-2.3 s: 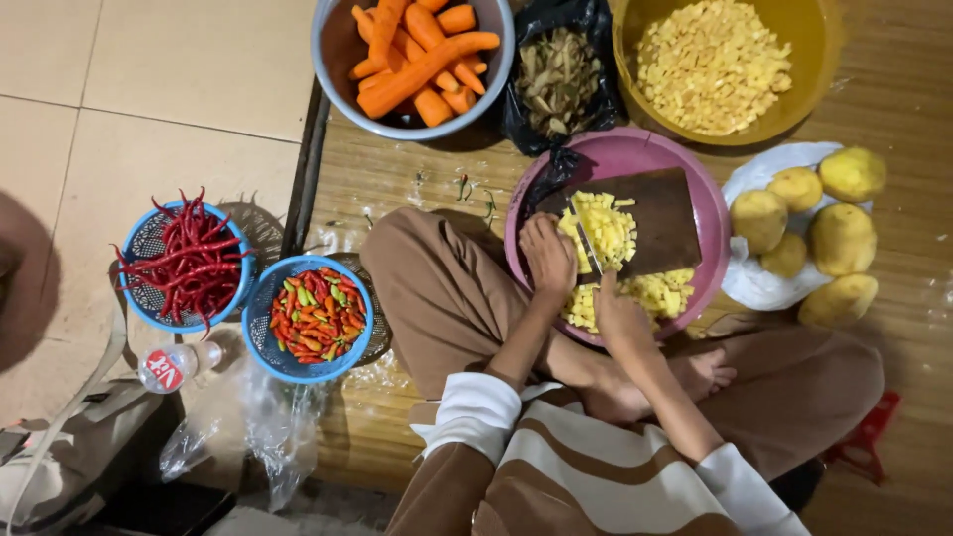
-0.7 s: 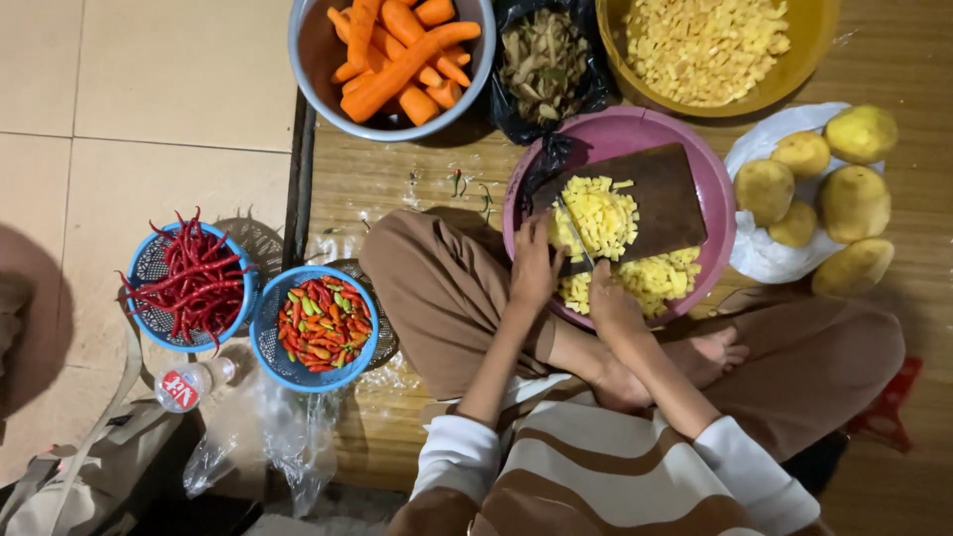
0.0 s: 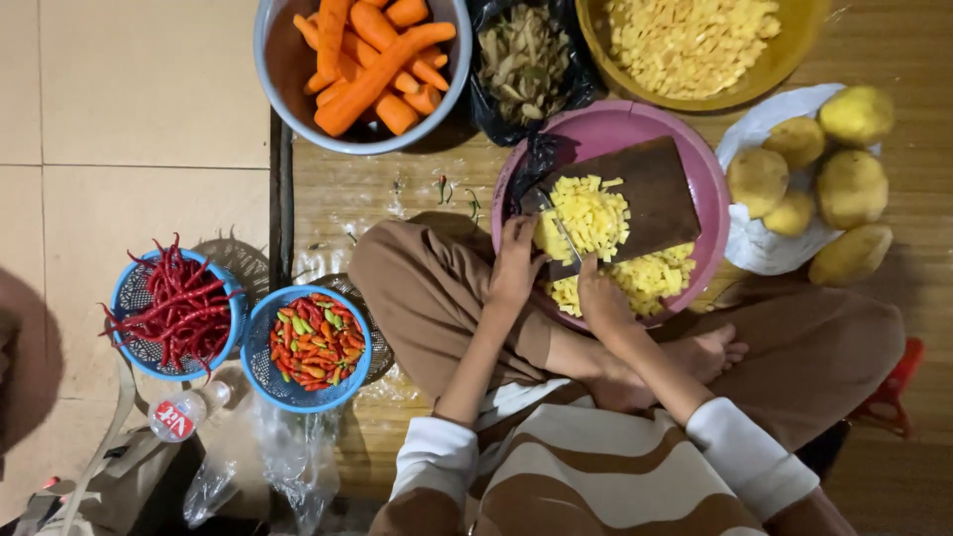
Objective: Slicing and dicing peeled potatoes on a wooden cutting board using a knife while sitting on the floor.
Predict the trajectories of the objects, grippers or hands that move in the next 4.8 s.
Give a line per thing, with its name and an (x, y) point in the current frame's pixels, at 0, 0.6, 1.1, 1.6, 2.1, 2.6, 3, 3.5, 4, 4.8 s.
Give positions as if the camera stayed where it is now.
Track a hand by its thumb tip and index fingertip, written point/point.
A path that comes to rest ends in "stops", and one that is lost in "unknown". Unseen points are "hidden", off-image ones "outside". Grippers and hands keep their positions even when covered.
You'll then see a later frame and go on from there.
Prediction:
kitchen knife: (575, 250) (573, 255) (565, 257) (563, 248) (559, 250) (557, 240) (554, 247) (558, 247) (641, 260) (655, 245)
left hand: (550, 260)/(538, 218) (550, 269)/(537, 227) (551, 262)/(531, 231) (544, 252)/(532, 225) (547, 247)/(526, 233) (545, 246)/(527, 224) (542, 243)/(526, 225) (546, 248)/(528, 228) (545, 235)/(541, 234) (588, 248)/(572, 214)
right hand: (584, 287)/(589, 268) (585, 299)/(594, 278) (569, 293)/(586, 271) (573, 287)/(581, 264) (569, 266)/(589, 284) (570, 271)/(571, 264) (557, 281)/(570, 262) (564, 287)/(573, 273) (624, 299)/(644, 285) (633, 279)/(646, 271)

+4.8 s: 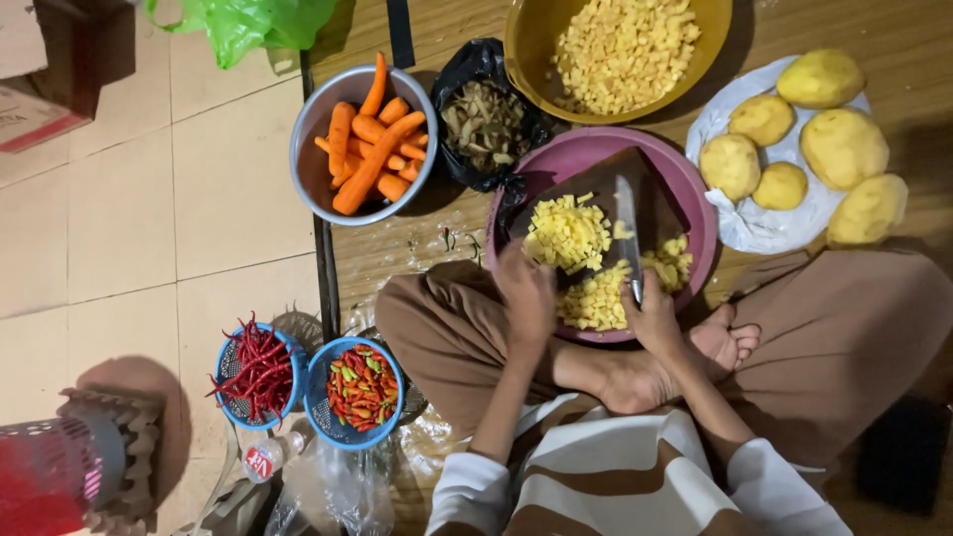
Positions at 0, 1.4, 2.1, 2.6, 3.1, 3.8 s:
kitchen knife: (633, 253) (690, 289) (694, 273) stops
pile of diced potato: (567, 234) (576, 236) (559, 241) (557, 242) (569, 225) (560, 213)
left hand: (544, 267)/(516, 241) (581, 254)/(583, 217) (626, 278)/(630, 241) (617, 259)/(604, 244) (591, 192)/(588, 182) (563, 253)/(549, 232)
right hand: (619, 290)/(633, 280) (703, 326)/(725, 320) (694, 314)/(719, 307) stops

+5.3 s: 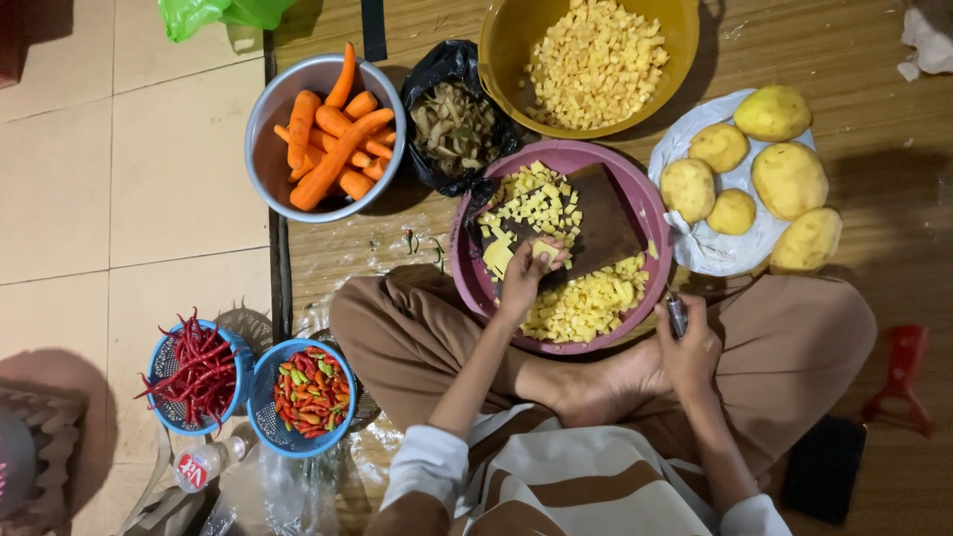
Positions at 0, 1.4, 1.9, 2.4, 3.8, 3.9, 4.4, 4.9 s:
kitchen knife: (670, 280) (566, 287) (570, 289) (578, 284) (555, 292) (555, 291) (555, 293) (574, 292)
peeled potato chunk: (545, 252) (555, 293) (560, 304) (555, 306) stops
left hand: (544, 251)/(550, 239) (537, 288)/(542, 289) (543, 290)/(553, 297) (540, 292)/(547, 295) (545, 296)/(550, 304) (544, 297)/(551, 301) (547, 297)/(552, 303) (551, 307)/(556, 305)
right hand: (657, 309)/(677, 302) (576, 334)/(580, 291) (579, 334)/(582, 290) (581, 325)/(591, 296) (559, 323)/(564, 300) (554, 323)/(561, 301) (564, 319)/(569, 294) (568, 322)/(578, 295)

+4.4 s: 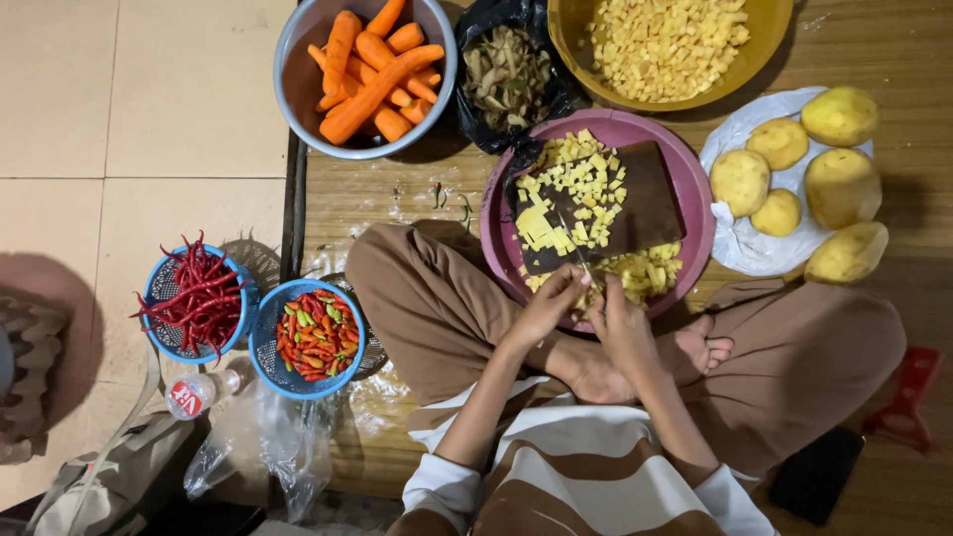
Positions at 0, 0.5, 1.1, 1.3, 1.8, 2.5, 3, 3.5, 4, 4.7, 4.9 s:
kitchen knife: (590, 274) (609, 275) (598, 279) (608, 272) (620, 266) (639, 274) (640, 272) (635, 276) (630, 276) (638, 277) (641, 278)
left hand: (581, 277)/(584, 284) (587, 287)/(590, 287) (591, 288)/(594, 281) (599, 285)/(601, 274) (585, 289)/(579, 252) (583, 288)/(593, 277) (593, 298)/(588, 272) (593, 299)/(589, 273) (592, 298)/(591, 285) (594, 307)/(592, 293) (597, 307)/(595, 296)
right hand: (596, 302)/(604, 277) (598, 305)/(612, 279) (602, 299)/(613, 280) (604, 297)/(611, 279) (612, 294)/(618, 278) (613, 296)/(603, 286) (610, 283)/(614, 302) (606, 290)/(611, 301) (601, 300)/(606, 301) (601, 311)/(609, 295) (603, 313)/(609, 296)

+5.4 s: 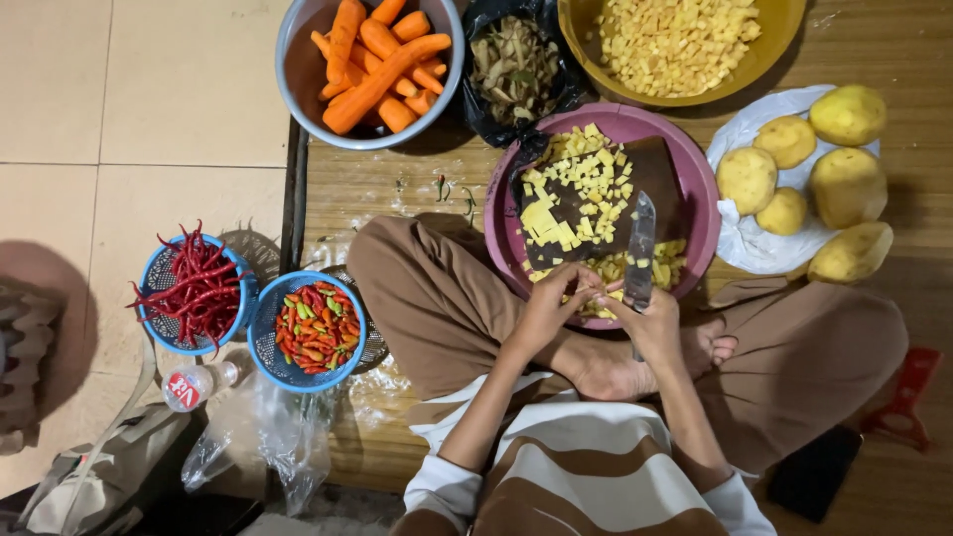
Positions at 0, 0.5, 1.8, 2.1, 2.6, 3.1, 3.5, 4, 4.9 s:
left hand: (601, 296)/(597, 282) (604, 294)/(604, 283) (603, 286)/(600, 272) (600, 295)/(600, 280) (600, 295)/(603, 281) (590, 284)/(580, 262) (594, 290)/(594, 243) (592, 302)/(604, 255) (609, 298)/(613, 291)
right hand: (595, 301)/(608, 284) (609, 297)/(607, 290) (613, 289)/(610, 286) (605, 297)/(604, 296) (610, 295)/(610, 299) (622, 279)/(621, 284) (608, 289)/(609, 286) (602, 294)/(606, 289) (623, 299)/(621, 293)

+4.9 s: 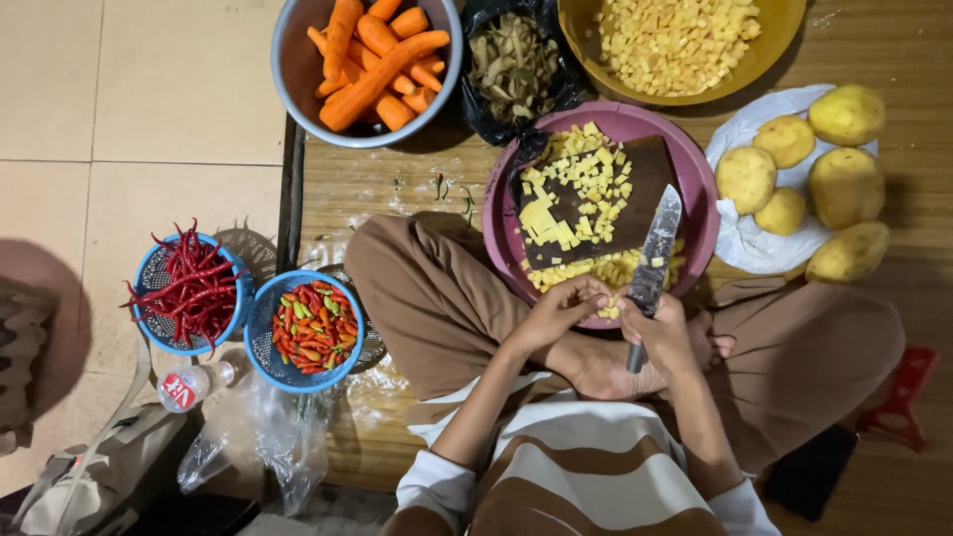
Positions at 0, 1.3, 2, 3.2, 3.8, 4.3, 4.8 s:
kitchen knife: (649, 275) (681, 269) (692, 282) (690, 285) (682, 221) (724, 192) (721, 189)
dark wooden cutting board: (600, 199) (600, 199) (600, 199) (600, 199) (602, 213) (626, 198) (653, 194)
left hand: (606, 301)/(611, 294) (556, 228)/(570, 213) (581, 263)/(588, 247) (604, 216)/(607, 209) (530, 242)/(509, 226) (558, 226)/(549, 208) (611, 217)/(628, 169)
right hand: (621, 302)/(618, 295) (653, 286)/(651, 280) (663, 292)/(660, 288) (666, 296)/(658, 292) (661, 237)/(684, 255) (682, 200)/(708, 215) (683, 220)/(705, 229)

